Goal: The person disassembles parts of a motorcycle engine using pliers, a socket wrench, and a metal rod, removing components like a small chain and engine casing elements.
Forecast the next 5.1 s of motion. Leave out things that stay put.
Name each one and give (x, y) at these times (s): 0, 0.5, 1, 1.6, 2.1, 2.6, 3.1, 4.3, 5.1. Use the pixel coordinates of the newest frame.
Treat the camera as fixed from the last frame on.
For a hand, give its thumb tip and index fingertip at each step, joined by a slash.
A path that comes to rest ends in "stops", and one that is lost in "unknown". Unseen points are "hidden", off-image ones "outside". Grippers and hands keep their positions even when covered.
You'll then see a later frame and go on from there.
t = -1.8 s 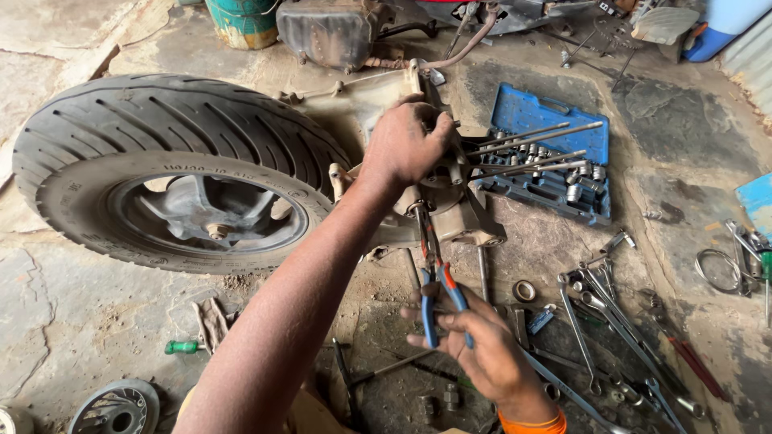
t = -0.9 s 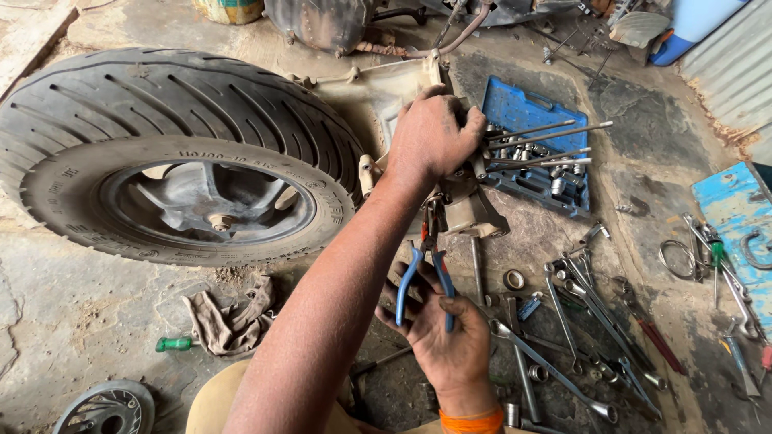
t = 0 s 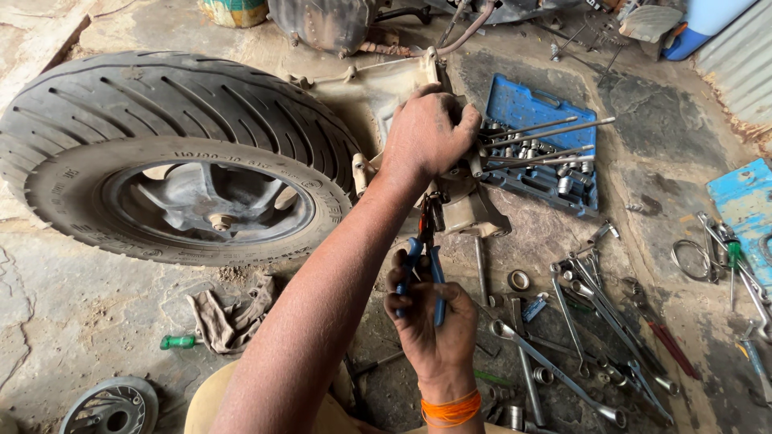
blue and orange long-nose pliers: (426, 246) (433, 246) (441, 243) (442, 243) (441, 244) (437, 246) (452, 273) (444, 256) outside
scooter engine casing with attached rear wheel: (374, 100) (366, 101) (365, 103) (366, 105) (363, 102) (367, 106) (371, 105) (361, 100) (350, 104)
left hand: (474, 110)/(459, 120) (467, 106)/(447, 121) (469, 111)/(444, 112) (477, 117)/(450, 106) (476, 119)/(444, 93) (470, 113)/(446, 107) (474, 109)/(449, 119) (461, 103)/(441, 118) (452, 81)/(428, 92)
right hand: (437, 286)/(409, 254) (442, 294)/(443, 284) (441, 294)/(444, 285) (441, 300)/(444, 292) (443, 298)/(445, 292) (431, 287)/(408, 262) (437, 309)/(439, 292) (434, 281)/(441, 281) outside/(428, 433)

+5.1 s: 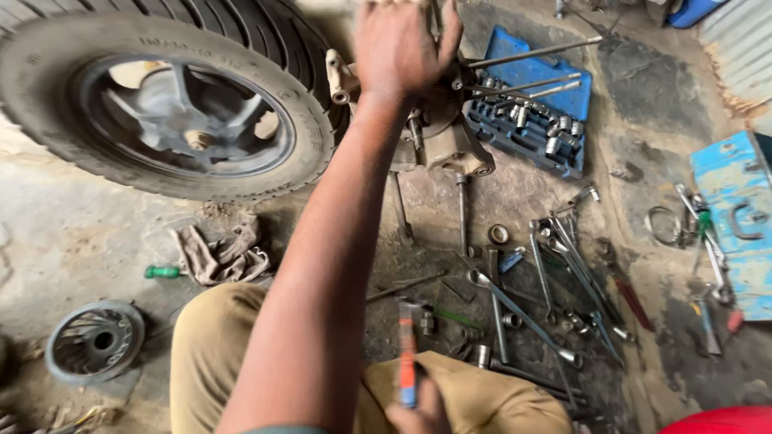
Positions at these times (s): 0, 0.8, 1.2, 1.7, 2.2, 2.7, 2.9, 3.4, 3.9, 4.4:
blue and orange long-nose pliers: (408, 365) (438, 304) (414, 297) (391, 315) (410, 303) stops
scooter engine casing with attached rear wheel: (341, 30) (403, 62) stops
small metal ring clip: hidden (425, 248) (411, 245) (407, 241) (425, 253) (423, 263) (426, 265) (423, 264) (426, 266) (434, 261)
left hand: (449, 5)/(424, 19) (411, 223)/(414, 206) (415, 232)/(415, 234) (407, 228)/(412, 232) (419, 262)/(422, 251) (417, 262)/(418, 256) (419, 263)/(421, 260) (417, 263)/(419, 257) (417, 266)/(423, 258) (425, 262)/(421, 266)
right hand: (399, 381)/(405, 364) (441, 349)/(429, 323) (412, 331)/(397, 299) (407, 303)/(412, 289) (429, 262)/(430, 252) (431, 269)/(426, 264) (436, 268)/(430, 265) (427, 271)/(424, 268) (428, 271)/(424, 263) (447, 263)/(436, 258)

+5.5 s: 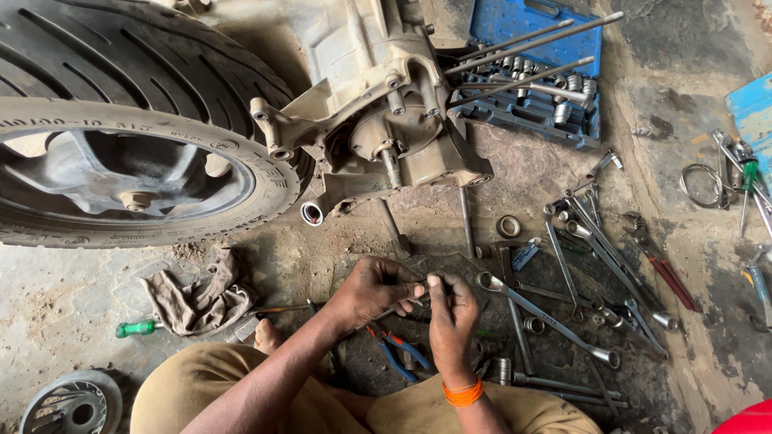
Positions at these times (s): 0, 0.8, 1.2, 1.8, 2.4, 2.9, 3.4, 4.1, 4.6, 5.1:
small metal ring clip: (425, 286) (425, 280) (425, 279) (419, 265) (423, 273) (423, 277) (422, 283) hidden hidden hidden
left hand: (420, 290)/(419, 290) (415, 283)/(406, 287) (414, 280)/(414, 274) (406, 260)/(412, 268) (411, 272)/(413, 274) (414, 274)/(415, 277) (411, 286)/(413, 279) outside unknown
right hand: (433, 281)/(429, 281) (436, 279)/(430, 277) (437, 279)/(430, 279) (429, 286)/(423, 283) (432, 283)/(428, 277) (432, 283)/(427, 282) (436, 284)/(427, 286) (395, 324)/(402, 305) (395, 329)/(402, 309) (394, 353)/(409, 334)

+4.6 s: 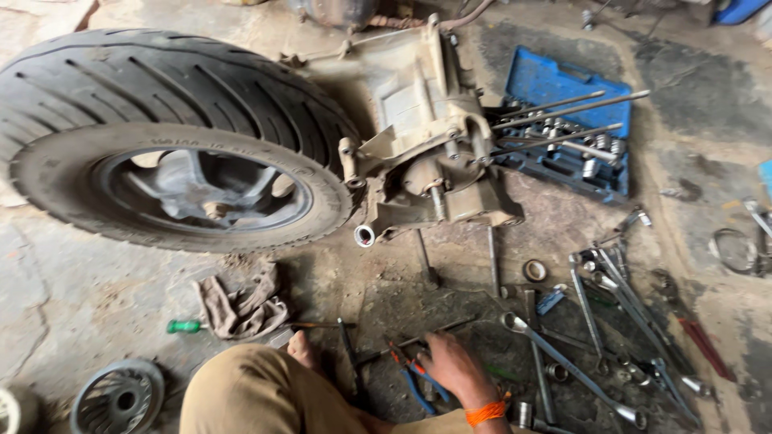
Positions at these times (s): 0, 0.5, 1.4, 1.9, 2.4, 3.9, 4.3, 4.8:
blue and orange long-nose pliers: (410, 368) (407, 369) (457, 306) (455, 251) (458, 242) (459, 237) (466, 278) (469, 302)
scooter engine casing with attached rear wheel: (404, 102) (404, 102) (413, 111) (420, 106) stops
right hand: (420, 354)/(428, 336) (418, 377)/(433, 361) (450, 324)/(447, 321) (462, 318)/(443, 276) (465, 300)/(446, 258) (471, 295)/(451, 262) (466, 348)/(463, 307) (446, 366)/(451, 341)

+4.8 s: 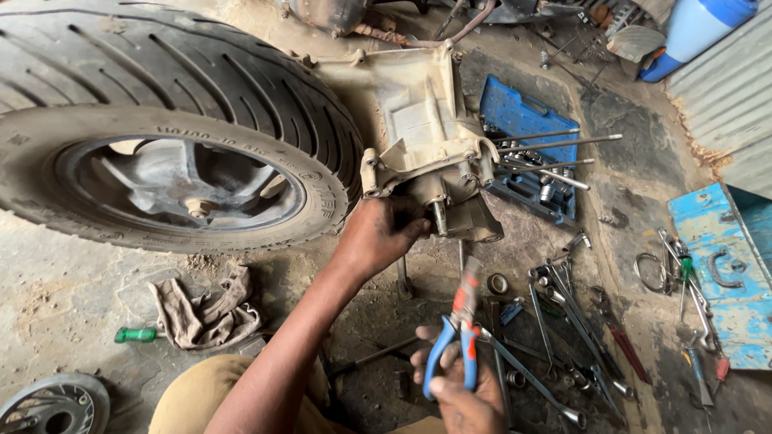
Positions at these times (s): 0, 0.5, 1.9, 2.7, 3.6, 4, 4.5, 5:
blue and orange long-nose pliers: (462, 323) (431, 293) (443, 255) (441, 263) (420, 337) (421, 323) (447, 306) (445, 275)
scooter engine casing with attached rear wheel: (413, 117) (414, 115) (402, 89) (390, 98) (462, 173) (471, 170) (468, 146) (455, 101)
left hand: (424, 226)/(427, 223) (406, 260)/(425, 230) (520, 142)/(478, 131) (505, 148)/(467, 132) (487, 109)/(468, 100) (491, 109)/(463, 107) (500, 124)/(457, 129) (498, 146)/(456, 147)
right hand: (441, 391)/(446, 364) (439, 352)/(412, 314) (457, 302)/(430, 278) (456, 301)/(426, 279) (415, 366)/(415, 338) (413, 364)/(413, 355) (443, 355)/(428, 320) (457, 324)/(429, 292)

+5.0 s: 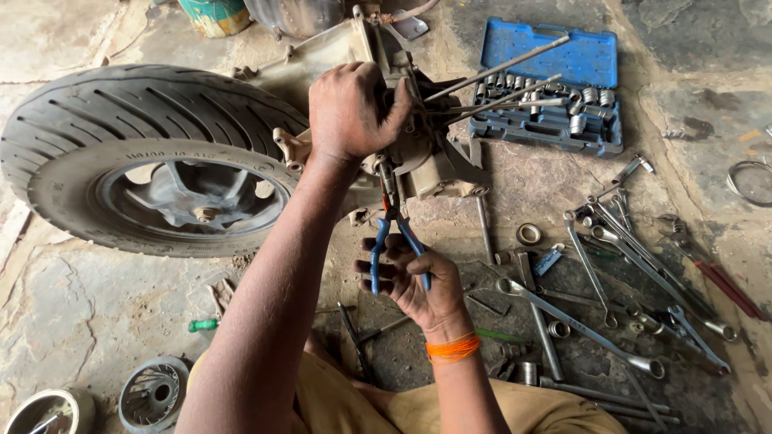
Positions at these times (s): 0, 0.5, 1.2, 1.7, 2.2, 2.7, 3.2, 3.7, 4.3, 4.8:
blue and orange long-nose pliers: (393, 221) (395, 218) (389, 215) (389, 216) (383, 217) (394, 257) (423, 309) (453, 299) (450, 306) (443, 286)
scooter engine casing with attached rear wheel: (344, 55) (343, 53) (334, 57) (320, 66) (314, 77) (304, 75) (308, 85) (305, 92) (346, 80) (346, 80)
left hand: (402, 83)/(371, 97) (404, 87)/(372, 98) (419, 128)/(388, 88) (418, 126)/(389, 87) (418, 126)/(390, 84) (379, 62)/(374, 72) (353, 32)/(355, 72) (364, 42)/(354, 58) (369, 201)/(344, 161) (23, 414)/(14, 412)
right hand: (413, 265)/(381, 239) (413, 262)/(395, 240) (405, 260)/(386, 232) (403, 260)/(383, 235) (400, 264)/(379, 239) (380, 298)/(358, 265) (442, 322)/(440, 310) (473, 310)/(471, 293) (442, 297)/(463, 292) (430, 279)/(447, 274)

